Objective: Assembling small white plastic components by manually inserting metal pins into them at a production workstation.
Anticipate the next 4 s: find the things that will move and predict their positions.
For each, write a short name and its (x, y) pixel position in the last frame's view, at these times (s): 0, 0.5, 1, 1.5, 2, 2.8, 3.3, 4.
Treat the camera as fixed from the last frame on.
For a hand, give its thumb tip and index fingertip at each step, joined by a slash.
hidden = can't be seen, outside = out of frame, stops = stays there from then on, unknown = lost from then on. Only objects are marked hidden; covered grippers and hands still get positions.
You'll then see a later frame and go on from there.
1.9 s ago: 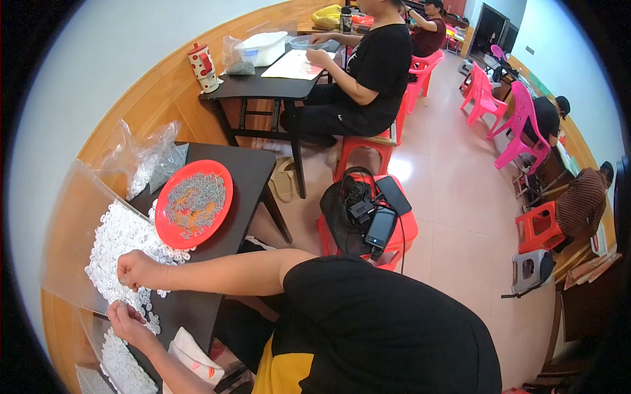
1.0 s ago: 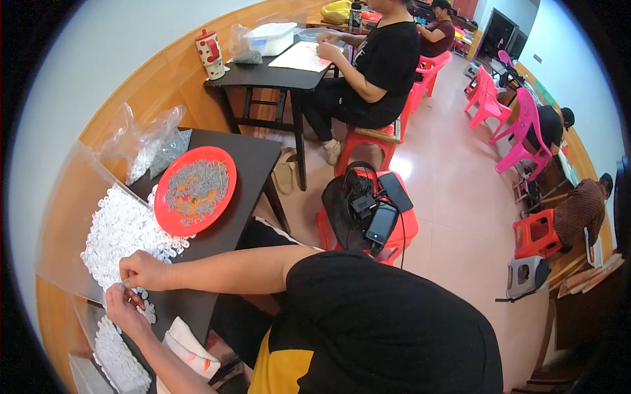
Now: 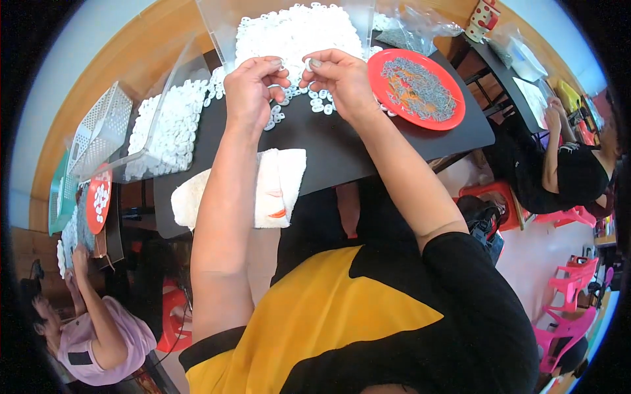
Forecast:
white oval plastic component: (309, 64) (307, 62) (293, 69) (295, 73) (286, 76) (325, 72) (315, 78) (290, 75)
left hand: (275, 62)/(279, 61) (272, 58)/(277, 59) (269, 61)/(273, 61) (268, 61)/(271, 61) (271, 64)/(275, 62) (293, 57)/(297, 59) (288, 66)/(289, 65) (272, 69)/(274, 67)
right hand: (313, 63)/(306, 60) (314, 62)/(305, 54) (304, 70)/(294, 65) (303, 73)/(293, 69) (300, 77)/(291, 74) (332, 65)/(321, 62) (321, 71)/(310, 67) (300, 71)/(293, 67)

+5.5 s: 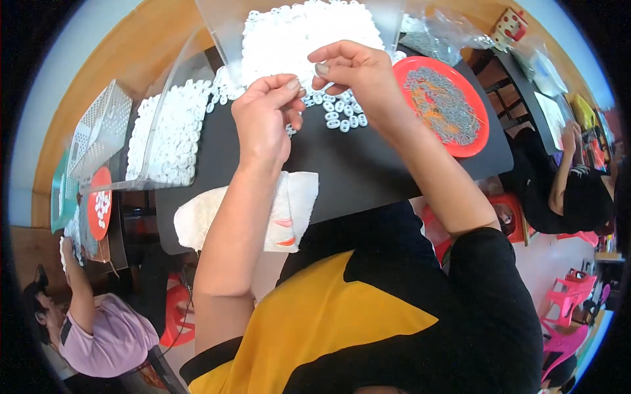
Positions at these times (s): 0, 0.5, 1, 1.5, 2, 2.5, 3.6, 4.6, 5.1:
white oval plastic component: (315, 71) (310, 75) (308, 77) (305, 78) (308, 75) (312, 77) (315, 90) (317, 81) (315, 84)
left hand: (294, 81)/(295, 80) (293, 79)/(293, 79) (294, 81)/(295, 80) (295, 80)/(295, 78) (306, 80)/(301, 76) (310, 83)/(303, 74) (328, 99)/(316, 83) (326, 91)/(319, 70) (322, 93)/(314, 76)
right hand: (323, 67)/(313, 60) (319, 71)/(307, 61) (316, 77)/(304, 63) (316, 78)/(305, 66) (322, 72)/(310, 68) (325, 74)/(315, 79) (328, 83)/(324, 106) (331, 69)/(323, 90) (328, 72)/(321, 93)

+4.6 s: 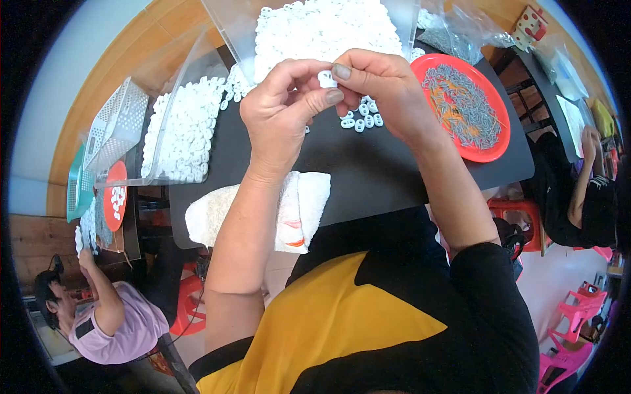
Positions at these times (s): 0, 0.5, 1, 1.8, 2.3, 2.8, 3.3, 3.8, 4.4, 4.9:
left hand: (337, 90)/(329, 69) (333, 93)/(324, 74) (340, 94)/(328, 77) (339, 91)/(326, 81) (341, 85)/(327, 73) (262, 68)/(267, 67) (259, 62)/(266, 66) (279, 69)/(281, 70) (293, 73)/(295, 75) (328, 83)/(338, 94)
right hand: (340, 67)/(334, 89) (337, 71)/(332, 93) (339, 71)/(331, 88) (336, 73)/(331, 91) (346, 61)/(343, 67) (167, 35)/(176, 38) (337, 93)/(333, 88) (331, 94)/(330, 90) (338, 84)/(336, 81) (349, 87)/(346, 79)

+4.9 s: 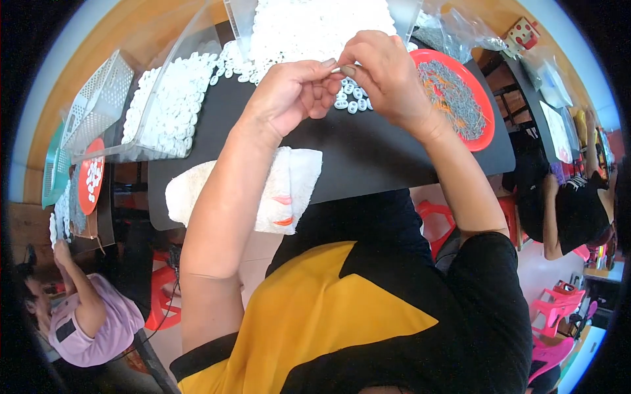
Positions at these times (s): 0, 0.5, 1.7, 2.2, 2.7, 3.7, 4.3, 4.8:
white oval plastic component: (336, 69) (342, 71) (326, 51) (298, 50) (303, 47) (310, 48) (314, 53) (323, 56)
left hand: (328, 62)/(337, 75) (331, 66)/(335, 71) (318, 49)/(324, 54) (294, 50)/(298, 52) (298, 46)/(301, 51) (302, 47)/(308, 49) (308, 50)/(312, 53) (313, 56)/(316, 57)
right hand: (350, 68)/(349, 60) (350, 75)/(349, 64) (603, 190)/(595, 187) (590, 303)/(573, 298) unknown

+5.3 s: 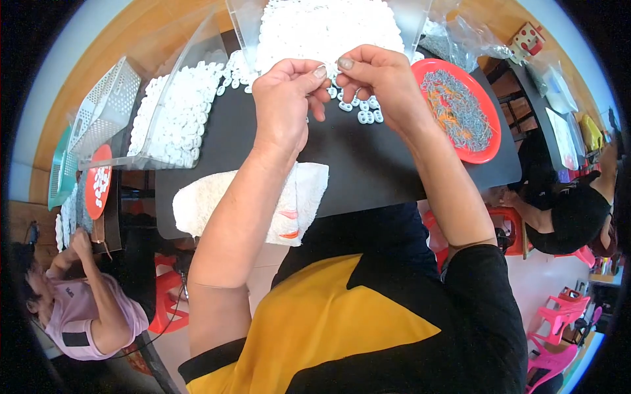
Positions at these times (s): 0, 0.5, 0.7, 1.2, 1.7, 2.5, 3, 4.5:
white oval plastic component: (330, 70) (313, 72) (310, 68) (321, 75) (324, 76) (302, 61) (306, 63) (325, 70)
small bunch of metal pins: hidden hidden hidden (457, 113) (456, 100) (373, 102) (292, 115) hidden
left hand: (321, 68)/(323, 68) (307, 69)/(309, 68) (306, 69)/(311, 68) (316, 75)/(320, 75) (318, 76)/(322, 77) (293, 61)/(302, 61) (297, 62)/(307, 65) (319, 66)/(320, 67)
right hand: (343, 61)/(338, 68) (334, 85)/(338, 86) (336, 103)/(336, 100) (465, 114)/(463, 108) (462, 101)/(460, 96) (309, 118)/(303, 113) (306, 112)/(291, 105) (335, 67)/(336, 69)

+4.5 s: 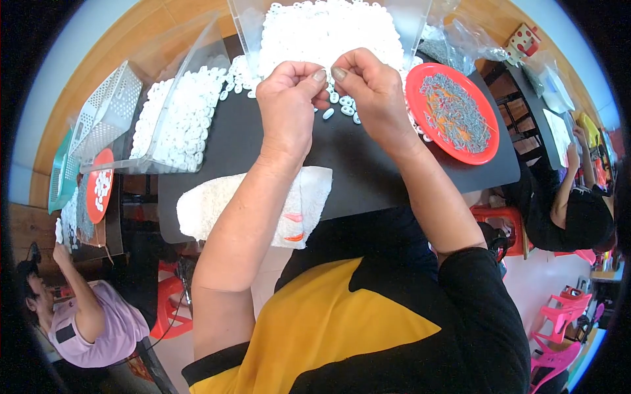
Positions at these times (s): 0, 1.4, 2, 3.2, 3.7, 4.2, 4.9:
white oval plastic component: (328, 75) (325, 75) (324, 78) (327, 78) (296, 60) (296, 63) (294, 56)
white oval plastic cap: (328, 113) (328, 113) (328, 113) (328, 113) (328, 113) (307, 108) (294, 108)
left hand: (322, 71)/(324, 72) (319, 73)/(320, 74) (318, 74)/(323, 80) (321, 74)/(325, 78) (293, 60)/(298, 61) (291, 62)/(296, 63) (284, 55)/(291, 55)
right hand: (338, 72)/(339, 74) (333, 75)/(330, 76) (331, 76)/(330, 79) (330, 73)/(332, 78) (343, 94)/(338, 89) (315, 107)/(310, 97) (300, 111)/(293, 101)

